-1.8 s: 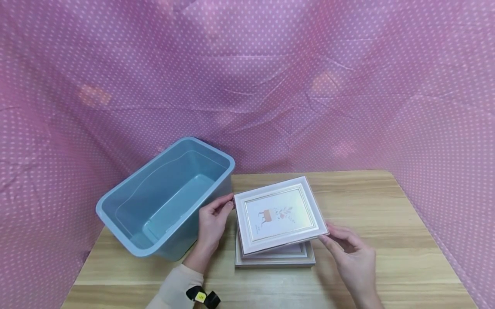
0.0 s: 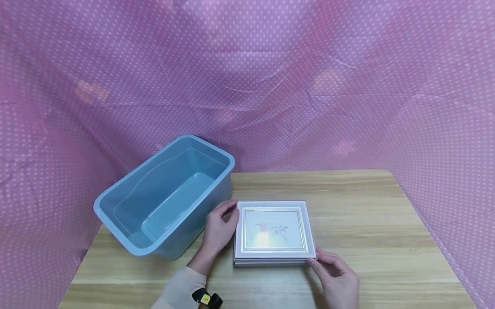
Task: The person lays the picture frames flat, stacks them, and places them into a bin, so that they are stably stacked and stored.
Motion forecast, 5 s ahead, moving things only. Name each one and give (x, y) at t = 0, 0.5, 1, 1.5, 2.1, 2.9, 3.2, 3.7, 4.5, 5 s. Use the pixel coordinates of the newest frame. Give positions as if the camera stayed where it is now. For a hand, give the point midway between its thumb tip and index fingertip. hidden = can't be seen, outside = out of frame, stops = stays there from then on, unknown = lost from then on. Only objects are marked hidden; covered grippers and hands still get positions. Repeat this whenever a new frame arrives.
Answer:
white picture frame with deer print: (274, 229) (274, 229) (274, 229) (274, 230) (274, 231) (273, 227) (272, 225) (272, 222) (267, 215) (266, 206)
stack of white picture frames: (274, 251) (274, 251) (274, 251) (275, 251) (274, 252) (273, 249) (273, 247) (272, 245) (268, 239) (267, 231)
left hand: (234, 204) (229, 206) (225, 213) (231, 215) (231, 214) (227, 208) (225, 206) (224, 203) (221, 199) (216, 191)
right hand: (308, 257) (316, 235) (308, 211) (305, 214) (305, 217) (306, 211) (307, 208) (310, 201) (306, 192) (301, 186)

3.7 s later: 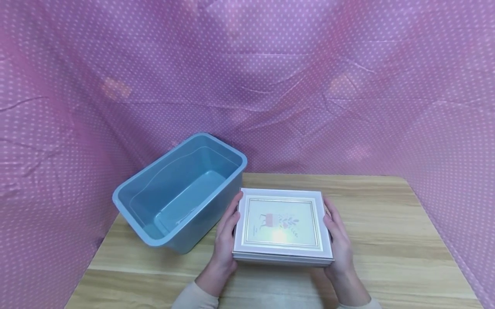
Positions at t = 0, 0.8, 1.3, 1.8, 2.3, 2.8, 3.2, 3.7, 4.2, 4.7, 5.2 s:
white picture frame with deer print: (282, 222) (279, 215) (278, 205) (272, 191) (258, 182) (234, 175) (220, 171) (204, 168) (187, 168) (183, 165) (179, 163)
stack of white picture frames: (282, 244) (279, 238) (278, 230) (273, 218) (259, 208) (237, 201) (223, 196) (208, 193) (192, 192) (190, 189) (187, 188)
left hand: (236, 201) (233, 197) (229, 189) (221, 176) (206, 169) (182, 166) (167, 166) (152, 166) (137, 169) stops
right hand: (322, 204) (319, 194) (314, 188) (308, 173) (294, 161) (268, 151) (251, 146) (234, 141) (216, 146) (211, 143) (206, 141)

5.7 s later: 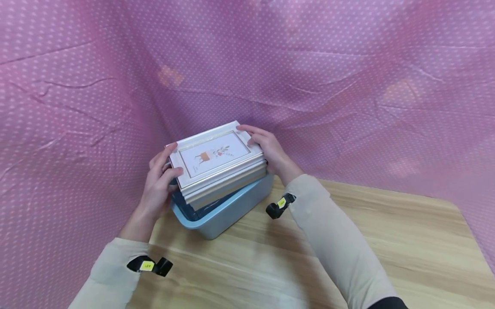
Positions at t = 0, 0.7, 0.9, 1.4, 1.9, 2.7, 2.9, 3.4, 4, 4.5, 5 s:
white picture frame with deer print: (215, 154) (211, 155) (214, 156) (215, 158) (217, 160) (218, 165) (218, 165) (222, 184) stops
stack of white picture frames: (221, 177) (218, 177) (220, 177) (222, 177) (224, 178) (224, 180) (224, 180) (224, 192) stops
left hand: (175, 156) (174, 159) (179, 161) (190, 166) (193, 167) (196, 169) (195, 169) (193, 167) (190, 163) (194, 169) (199, 171)
right hand: (240, 135) (233, 137) (233, 139) (232, 144) (232, 148) (231, 153) (231, 153) (231, 154) (237, 145) (252, 144) (270, 148)

